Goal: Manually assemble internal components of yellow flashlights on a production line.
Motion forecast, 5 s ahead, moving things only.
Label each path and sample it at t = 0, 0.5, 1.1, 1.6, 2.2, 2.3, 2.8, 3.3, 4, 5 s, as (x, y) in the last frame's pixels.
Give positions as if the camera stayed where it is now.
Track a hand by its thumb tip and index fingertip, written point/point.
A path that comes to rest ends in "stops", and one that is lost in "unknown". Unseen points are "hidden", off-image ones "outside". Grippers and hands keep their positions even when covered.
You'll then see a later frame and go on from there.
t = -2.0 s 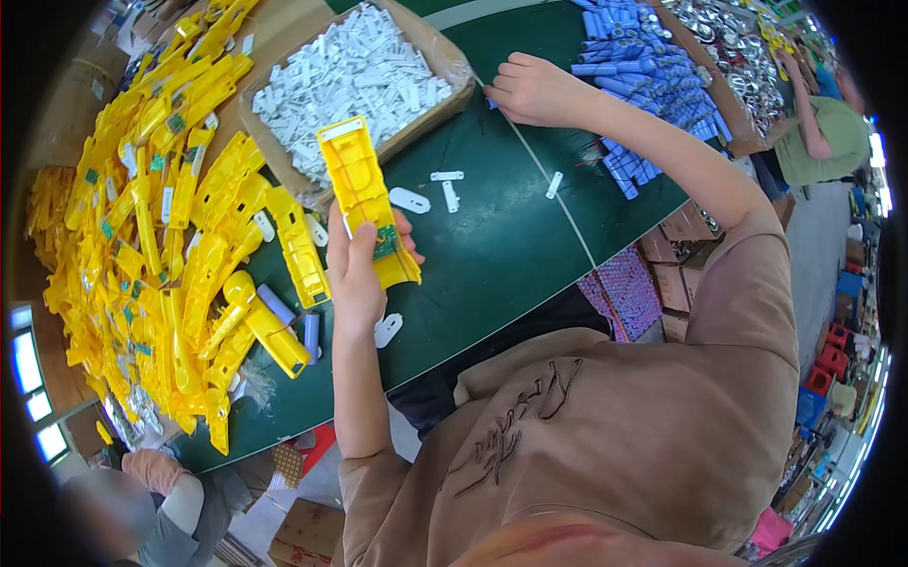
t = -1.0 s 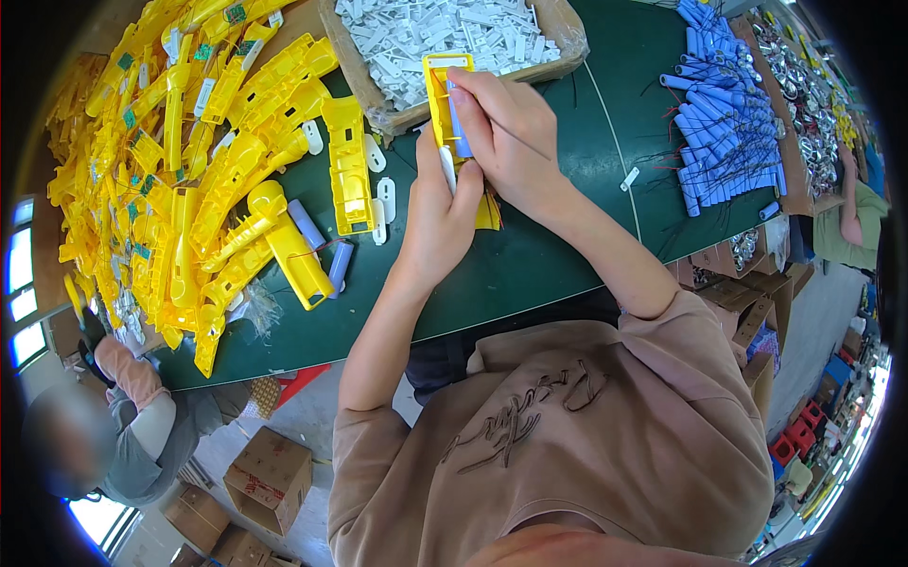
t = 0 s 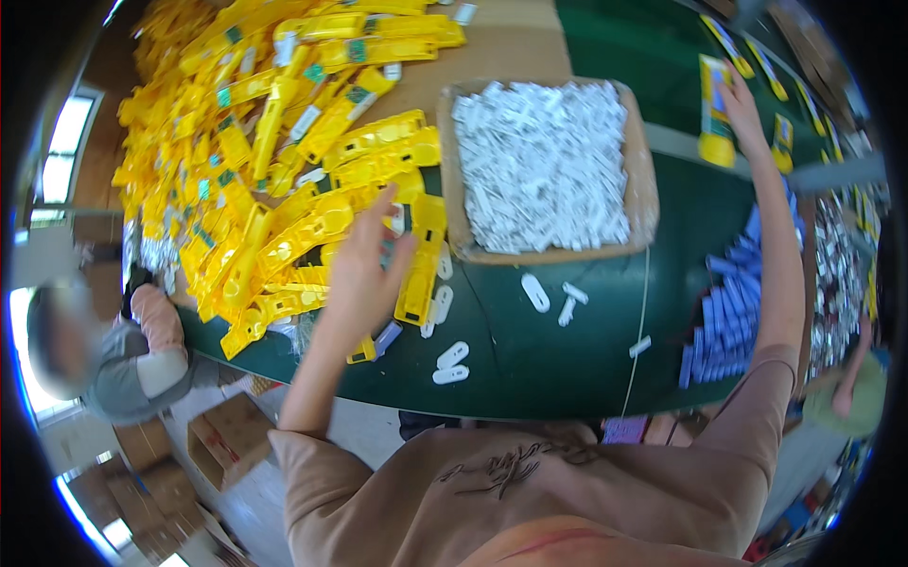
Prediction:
yellow flashlight housing: (345, 113) (296, 126) (260, 379) (248, 324) (506, 322) (520, 326) (527, 350) (534, 363) (523, 325) (516, 324)
left hand: (408, 243)/(389, 190) (272, 160)/(256, 125) (295, 461)/(227, 323) (277, 364)/(244, 316) (485, 353)/(498, 308) (494, 358)/(507, 315) (503, 371)/(540, 335) (509, 398)/(552, 351) (514, 375)/(511, 314) (486, 367)/(513, 307)
right hand: (716, 82)/(718, 63) (719, 63)/(714, 39) (378, 417)/(344, 356) (528, 425)/(467, 381) (575, 278)/(551, 274) (594, 288)/(569, 271) (575, 318)/(581, 305) (565, 352)/(570, 325) (558, 360)/(559, 323) (552, 329)/(531, 309)

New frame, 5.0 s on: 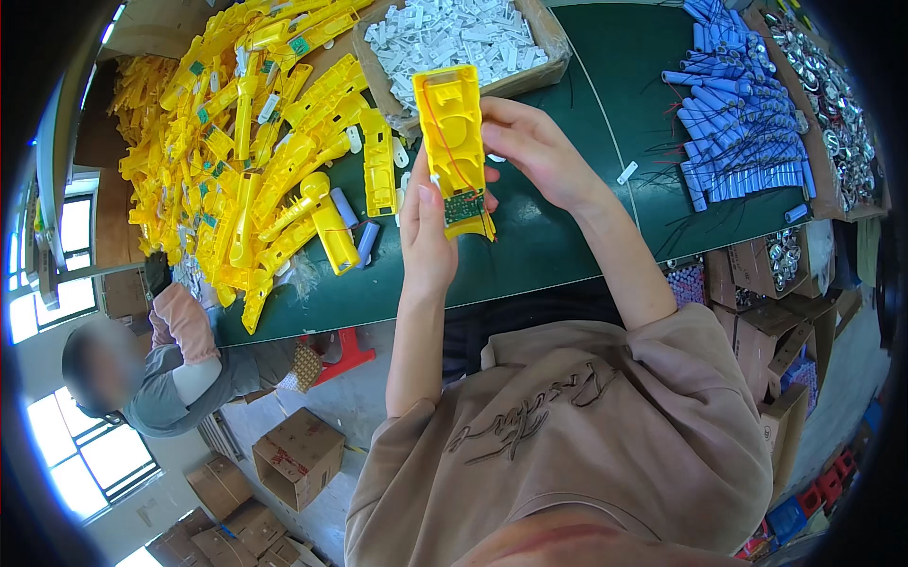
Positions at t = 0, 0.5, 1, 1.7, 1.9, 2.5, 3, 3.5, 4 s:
yellow flashlight housing: (455, 149) (459, 152) (460, 159) (433, 149) (419, 140) (463, 177) (461, 192) (440, 168) (427, 141)
left hand: (421, 175)/(447, 134) (433, 182)/(437, 143) (444, 195)/(418, 144) (438, 184)/(414, 143) (417, 169)/(408, 140) (420, 192)/(443, 155) (430, 217)/(429, 163) (431, 209)/(431, 168) (435, 170)/(423, 136)
right hand: (477, 126)/(454, 120) (475, 131)/(454, 132) (454, 136)/(440, 159) (465, 171)/(473, 163) (451, 170)/(460, 169) (472, 127)/(456, 105) (483, 169)/(454, 113) (484, 175)/(474, 143) (463, 177)/(470, 171)

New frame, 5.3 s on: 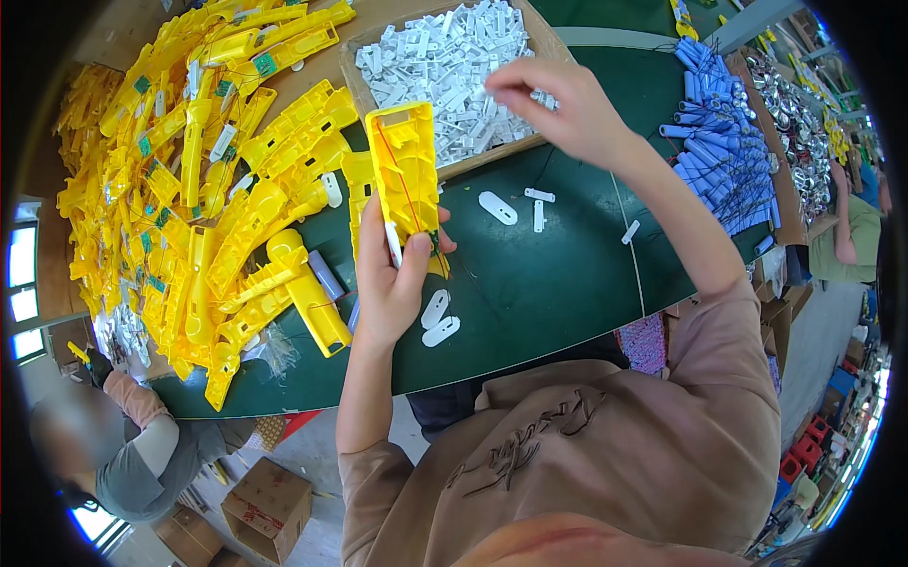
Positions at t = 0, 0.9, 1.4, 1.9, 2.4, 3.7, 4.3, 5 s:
yellow flashlight housing: (407, 184) (483, 224) (487, 226) (488, 229) (487, 214) (454, 207) (447, 208) (445, 210)
blue battery with wires: (675, 130) (675, 130) (676, 131) (625, 149) (532, 207) (464, 197) (453, 192) (445, 196)
small white plastic strip: (492, 94) (504, 158) (505, 160) (508, 162) (492, 143) (439, 139) (425, 139) (427, 141)
left hand: (421, 235)/(403, 181) (484, 278)/(477, 218) (494, 271)/(497, 227) (493, 268)/(497, 230) (495, 253)/(488, 205) (473, 235)/(460, 198) (466, 230)/(454, 198) (464, 229)/(451, 197)
right hand: (505, 104)/(493, 92) (525, 163)/(513, 136) (663, 129)/(661, 120) (626, 149)/(619, 126) (534, 207)/(536, 155) (453, 190)/(463, 163) (440, 187)/(448, 156) (433, 185)/(442, 165)

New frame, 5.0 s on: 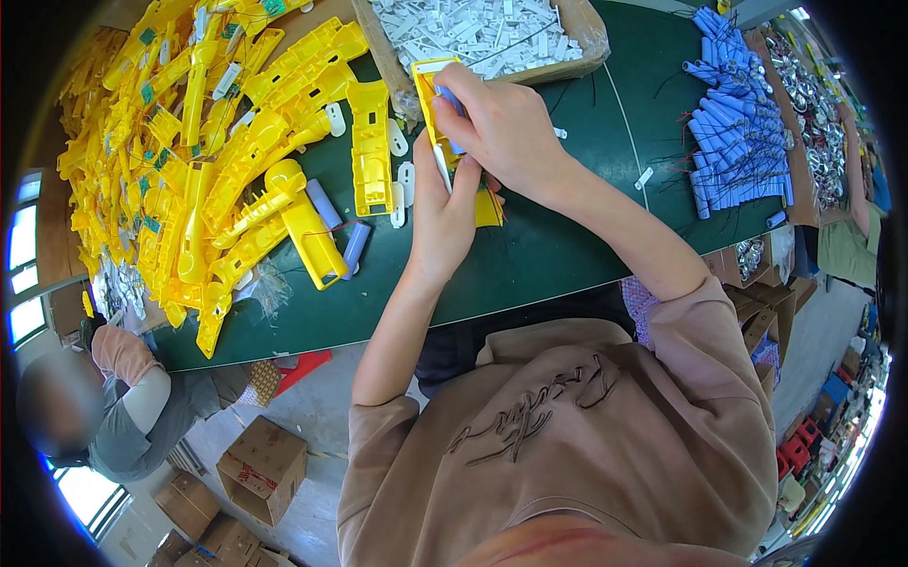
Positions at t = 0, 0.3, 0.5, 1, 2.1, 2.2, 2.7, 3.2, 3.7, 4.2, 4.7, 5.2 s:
yellow flashlight housing: (450, 139) (443, 138) (482, 143) outside outside outside outside outside outside outside hidden hidden
yellow flashlight housing: (234, 82) (234, 82) (234, 82) (234, 82) outside outside (346, 9) (283, 12) (383, 88) (456, 131) (512, 191) (508, 211)
blue battery with wires: (450, 118) (438, 115) (486, 127) outside outside outside outside outside outside hidden hidden hidden
small white plastic strip: (433, 67) (423, 64) (481, 62) outside hidden hidden hidden hidden hidden hidden hidden hidden
left hand: (468, 155)/(455, 125) (454, 152)/(452, 127) (492, 169)/(480, 133) (259, 83)/(244, 63) outside (499, 40)/outside (251, 193)/outside (305, 81)/(304, 36) (452, 175)/(457, 131) (511, 214)/(482, 165) (548, 256)/(535, 230) (537, 254)/(575, 259)
right hand: (438, 107)/(448, 88) (450, 125)/(432, 84) (497, 101)/(483, 46) outside outside outside (557, 245)/(478, 172) (573, 226)/(552, 130) (708, 136)/(659, 152) (625, 123)/(618, 183) (641, 140)/(606, 153) (652, 155)/(602, 143)

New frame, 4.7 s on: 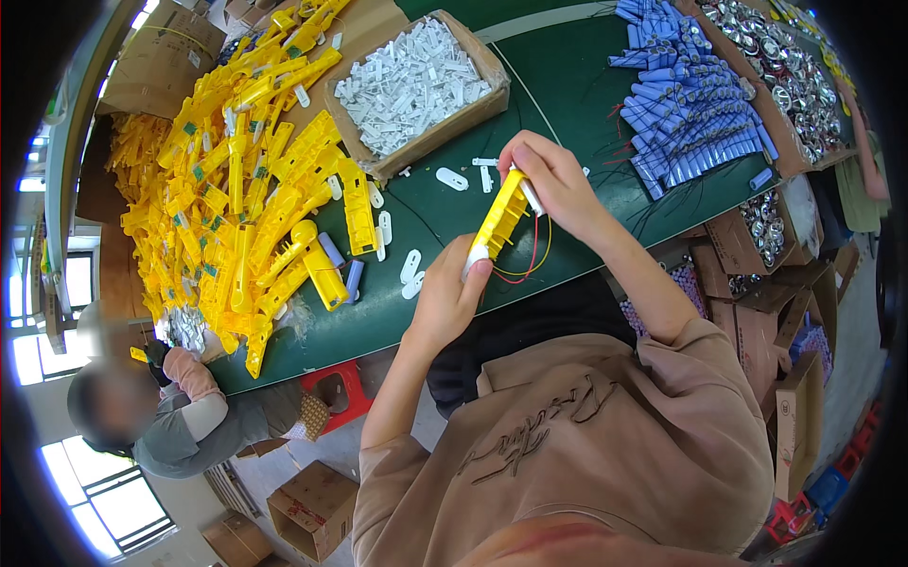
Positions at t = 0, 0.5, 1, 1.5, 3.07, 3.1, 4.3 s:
yellow flashlight housing: (497, 224) (493, 241) (479, 239) (484, 231) (448, 198) (448, 197) (419, 155)
left hand: (486, 262)/(478, 244) (454, 255)/(508, 260) (440, 260)/(495, 257) (458, 264)/(463, 222) (453, 241)/(428, 201) (454, 241)/(430, 201) (433, 179)/(409, 141)
right hand: (517, 143)/(506, 165) (530, 151)/(489, 158) (494, 219)/(480, 204) (488, 221)/(472, 224) (468, 220)/(468, 211) (470, 215)/(472, 206) (619, 67)/(617, 60)

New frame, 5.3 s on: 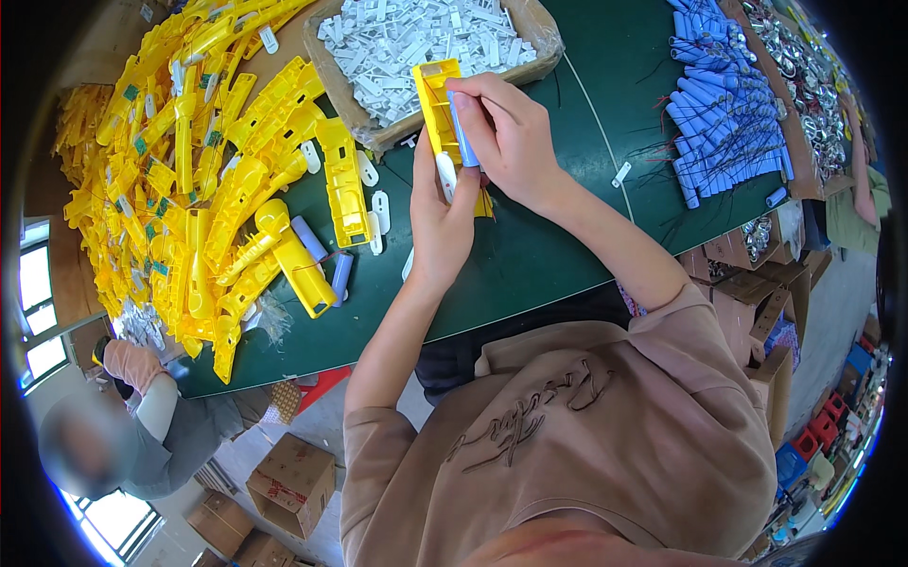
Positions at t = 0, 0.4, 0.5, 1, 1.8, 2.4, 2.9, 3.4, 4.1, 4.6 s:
yellow flashlight housing: (451, 135) (452, 135) (456, 136) (426, 138) (433, 151) (455, 140) (470, 150) (464, 148) (477, 150) (458, 147)
blue battery with wires: (464, 130) (460, 122) (466, 122) (427, 122) (451, 165) (470, 153) (480, 145) (469, 138) (485, 142) (459, 131)
small white plastic strip: hidden hidden hidden hidden (460, 69) (443, 80) (461, 75) (462, 79) (466, 77) (449, 74)
left hand: (468, 165)/(437, 116) (472, 164)/(440, 116) (475, 165)/(445, 117) (442, 158)/(428, 123) (457, 200)/(412, 148) (471, 197)/(430, 139) (475, 188)/(462, 135) (472, 185)/(456, 135) (479, 187)/(469, 140) (468, 178)/(456, 134)
right hand: (456, 102)/(458, 93) (454, 96)/(454, 87) (463, 96)/(462, 85) (480, 104)/(452, 64) (489, 62)/(465, 58) (469, 77)/(459, 50) (473, 74)/(436, 66) (463, 110)/(430, 72) (463, 80)/(444, 83) (452, 129)/(438, 65)

